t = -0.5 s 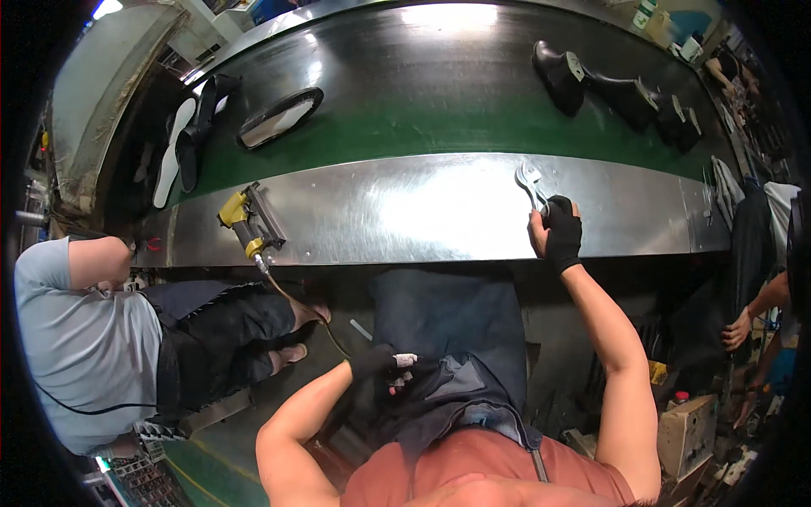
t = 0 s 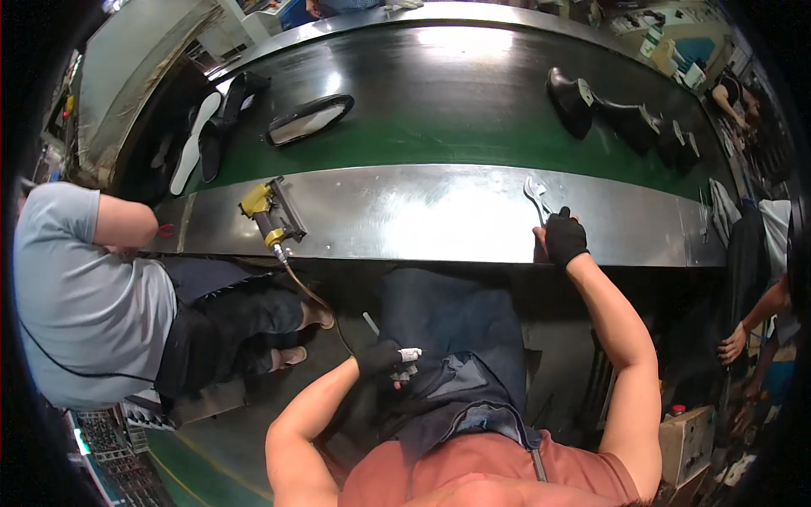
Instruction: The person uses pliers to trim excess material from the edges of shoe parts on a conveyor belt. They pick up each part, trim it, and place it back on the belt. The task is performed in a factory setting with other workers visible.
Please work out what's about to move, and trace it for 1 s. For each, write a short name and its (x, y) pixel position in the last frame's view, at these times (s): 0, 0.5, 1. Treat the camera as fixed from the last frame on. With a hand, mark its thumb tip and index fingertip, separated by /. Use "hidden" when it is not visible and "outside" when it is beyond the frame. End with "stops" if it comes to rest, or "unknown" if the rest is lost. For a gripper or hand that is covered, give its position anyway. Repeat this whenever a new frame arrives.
silver metal pliers: (540, 205) (536, 300) (490, 325)
left hand: (418, 353)/(412, 372) (419, 359)/(415, 377) (428, 306)/(430, 299)
right hand: (538, 230)/(553, 227) (529, 321)/(527, 325) (491, 334)/(493, 340)

